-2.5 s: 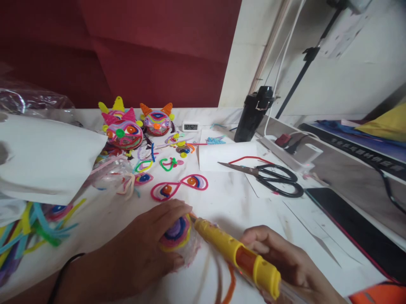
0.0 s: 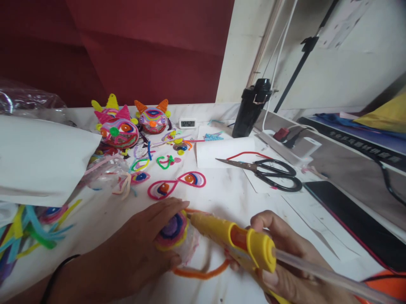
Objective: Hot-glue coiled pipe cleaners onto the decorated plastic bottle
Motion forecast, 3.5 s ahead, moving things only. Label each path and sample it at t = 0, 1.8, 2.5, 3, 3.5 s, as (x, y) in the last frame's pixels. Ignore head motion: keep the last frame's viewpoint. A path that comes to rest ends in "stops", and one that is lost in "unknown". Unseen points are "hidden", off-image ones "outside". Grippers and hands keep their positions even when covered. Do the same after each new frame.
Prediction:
yellow hot glue gun: (238, 241) hidden hidden (253, 204) (251, 200)
orange pipe cleaner: (223, 266) (229, 242) (239, 272) (240, 260) (237, 261)

